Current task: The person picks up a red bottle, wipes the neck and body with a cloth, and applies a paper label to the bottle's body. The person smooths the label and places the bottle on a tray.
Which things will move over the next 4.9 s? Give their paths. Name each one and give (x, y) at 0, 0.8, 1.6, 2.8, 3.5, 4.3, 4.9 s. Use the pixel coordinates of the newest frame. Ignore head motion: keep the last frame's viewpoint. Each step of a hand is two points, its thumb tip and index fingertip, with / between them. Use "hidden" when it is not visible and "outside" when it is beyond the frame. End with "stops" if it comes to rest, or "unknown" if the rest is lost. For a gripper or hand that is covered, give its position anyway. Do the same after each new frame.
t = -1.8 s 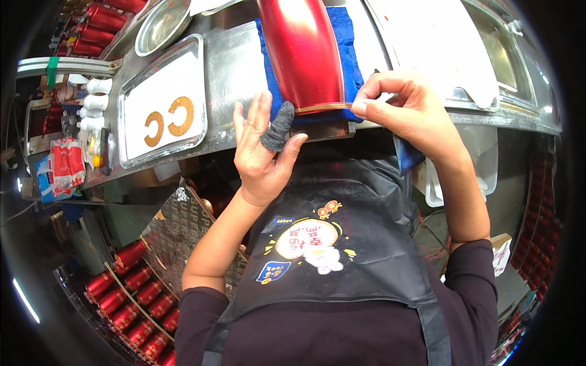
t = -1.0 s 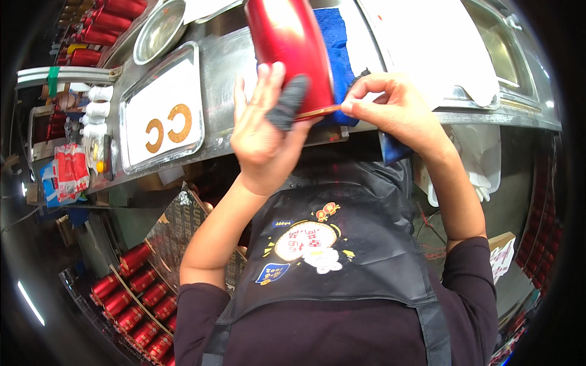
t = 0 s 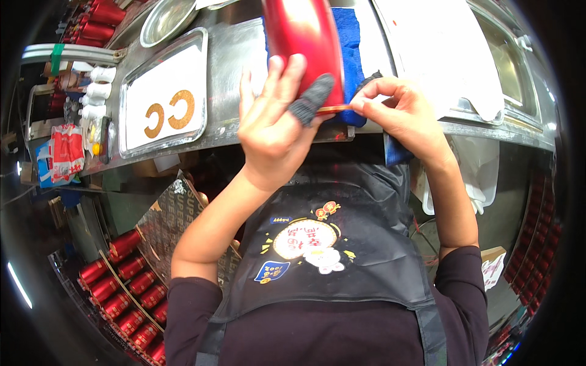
thin gold strip: (331, 109) (320, 112) hidden (315, 113) (318, 113) (314, 113) (309, 114)
dark blue squeegee card: (396, 151) (387, 160) (387, 151) (378, 159) (340, 170) (349, 170) (336, 168)
left hand: (320, 116)/(327, 84) (299, 140)/(288, 117) (321, 122)/(339, 101) (316, 113)/(292, 70) (301, 145)/(287, 117) (305, 116)/(290, 76) (303, 140)/(291, 116)
right hand: (354, 103)/(359, 109) (349, 115)/(357, 101) (355, 111)/(355, 91) (356, 111)/(352, 90) (311, 114)/(343, 76) (344, 113)/(339, 81) (320, 108)/(341, 78)

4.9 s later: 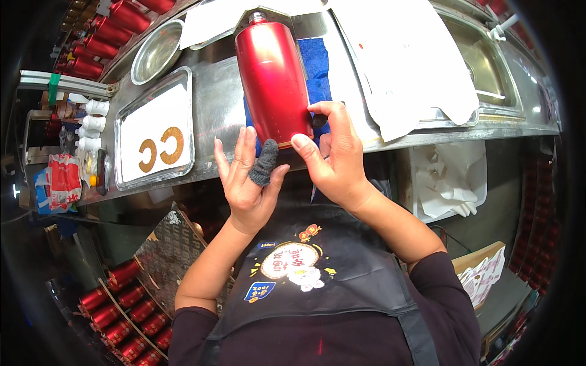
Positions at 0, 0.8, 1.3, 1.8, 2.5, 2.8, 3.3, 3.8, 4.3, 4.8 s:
red bottle: (274, 81) (277, 76) (279, 80) (288, 68) (278, 65) (280, 82) (279, 85) (274, 87) (273, 92) (278, 92)
gold-printed label: hidden (397, 49) (397, 49) (397, 49) (397, 49) (397, 49) (397, 49) (397, 49) (397, 49) (389, 20)
dark blue squeegee card: (314, 192) hidden hidden hidden hidden hidden hidden (435, 108) (476, 65) (423, 49)
left hand: (284, 169)/(271, 148) (295, 160)/(297, 145) (287, 143)/(264, 104) (310, 138)/(299, 104) (312, 138)/(325, 96) (292, 141)/(261, 99) (288, 141)/(256, 97) (281, 147)/(250, 101) (292, 162)/(244, 110) (297, 163)/(249, 108)
right hand: (295, 138)/(312, 108) (315, 134)/(314, 114) (312, 164)/(312, 144) (326, 166)/(310, 153) (329, 166)/(320, 153) (326, 168)/(321, 152) (322, 169)/(319, 150) (437, 66)/(434, 56) (456, 38)/(455, 45) (407, 24)/(402, 14)

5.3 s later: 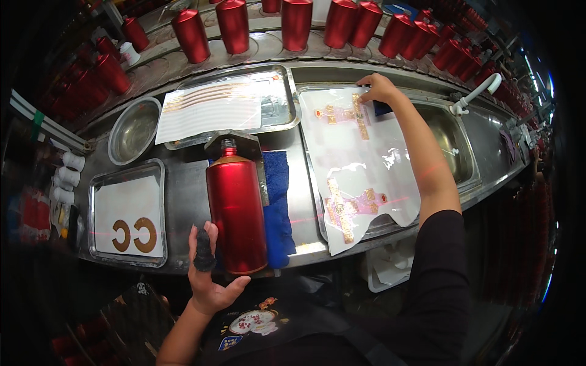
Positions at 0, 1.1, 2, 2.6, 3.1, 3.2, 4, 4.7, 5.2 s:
thin gold strip: (247, 272) (242, 271) (242, 271) (242, 271) (242, 271) (241, 272) (238, 274) stops
gold-printed label: (344, 113) (277, 124) (229, 221) (233, 222) (238, 216) (235, 220) stops
dark blue squeegee card: (382, 107) (374, 134) (303, 282) (304, 279) hidden hidden hidden hidden hidden
left hand: (250, 277)/(210, 229) (164, 204)/(182, 182) (209, 245)/(202, 227) (215, 242)/(205, 231) (256, 267)/(212, 207) (256, 261)/(212, 206) (248, 258)/(232, 222) (239, 251)/(210, 206) (240, 250)/(209, 206)
right hand: (361, 103)/(359, 83) (320, 73)/(319, 81) (285, 227)/(284, 232) (282, 236)/(286, 236) (276, 240)/(284, 198) (267, 245)/(274, 196) (251, 242)/(245, 192) (255, 244)/(258, 184) (254, 248)/(248, 195)

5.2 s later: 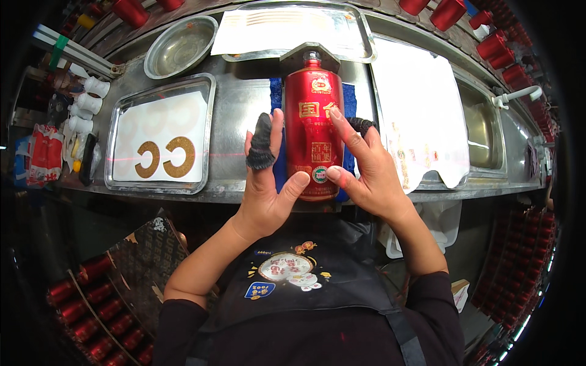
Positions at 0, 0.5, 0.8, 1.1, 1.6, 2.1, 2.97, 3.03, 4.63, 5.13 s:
dark blue squeegee card: hidden hidden hidden hidden hidden hidden hidden (404, 149) (348, 88) (312, 147)
left hand: (307, 175)/(280, 120) (312, 180)/(305, 133) (309, 178)/(299, 127) (313, 178)/(304, 130) unknown
right hand: (324, 175)/(330, 114) (325, 167)/(325, 114) (329, 166)/(329, 111) (326, 165)/(324, 112) (324, 162)/(326, 110) (338, 153)/(337, 107) (376, 133)/(372, 103) (399, 113)/(389, 95) (341, 96)/(341, 77) (319, 188)/(304, 190)

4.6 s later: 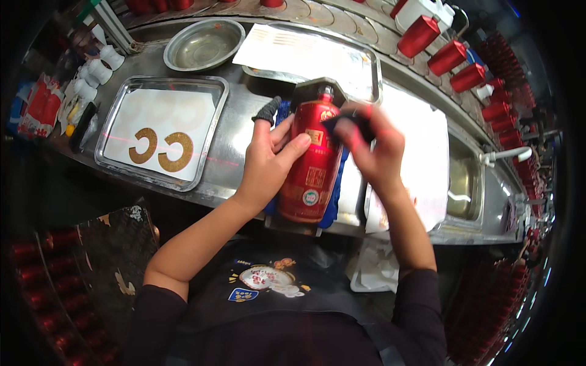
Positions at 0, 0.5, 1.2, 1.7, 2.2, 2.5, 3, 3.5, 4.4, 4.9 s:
thin gold strip: (299, 219) (301, 219) (302, 218) (300, 216) (303, 218) (288, 217) (288, 212) (288, 213) (295, 216) (299, 217)
gold-printed label: (316, 165) (319, 158) (314, 166) (300, 159) (332, 169) (330, 171) (330, 165) (331, 167) (326, 166) (312, 165)
dark blue squeegee card: (353, 126) (311, 173) (302, 233) (351, 201) (351, 197) (311, 216) (308, 207) (308, 204) (311, 220) (371, 124)
left hand: (305, 137)/(285, 111) (253, 178)/(244, 144) (316, 216)/(298, 145) (299, 218)/(281, 151) (303, 212)/(293, 153) (309, 217)/(298, 154) (297, 211)/(289, 175) (282, 224)/(236, 168) (307, 220)/(286, 154) (296, 218)/(285, 158)
right hand: (345, 132)/(349, 116) (308, 211)/(297, 209) (317, 205)/(320, 196) (342, 195)/(347, 192) (347, 190)/(354, 190) (307, 219)/(317, 206) (308, 213)/(311, 201) (304, 221)/(297, 206) (328, 184)/(330, 178) (347, 143)/(357, 136)

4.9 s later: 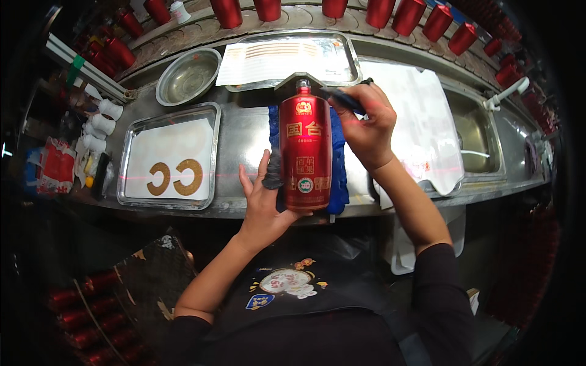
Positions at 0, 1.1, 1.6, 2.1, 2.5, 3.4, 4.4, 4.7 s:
red bottle: (306, 149) (309, 153) (325, 141) (121, 304) (108, 297) hidden hidden hidden
thin gold strip: (307, 208) (313, 207) (331, 189) hidden hidden hidden hidden hidden
gold-printed label: (305, 156) (306, 159) (324, 144) hidden hidden hidden hidden hidden
dark blue squeegee card: (344, 101) (376, 163) hidden hidden hidden hidden hidden hidden
red bottle: hidden hidden hidden (75, 107) (75, 107) (75, 107) (195, 85) (219, 122)
left hand: (309, 211)/(282, 157) (283, 93)/(280, 105) (316, 69)/(306, 78) (101, 294)/(103, 299) (94, 295)/(95, 299) (168, 35)/(139, 36) (137, 65)/(160, 60) (218, 108)/(187, 82)
right hand: (328, 126)/(334, 116) (373, 154)/(378, 145) (320, 205)/(343, 155) (242, 249)/(196, 211) (286, 201)/(262, 158) (347, 216)/(352, 182) (341, 196)/(343, 167) (319, 180)/(320, 145)

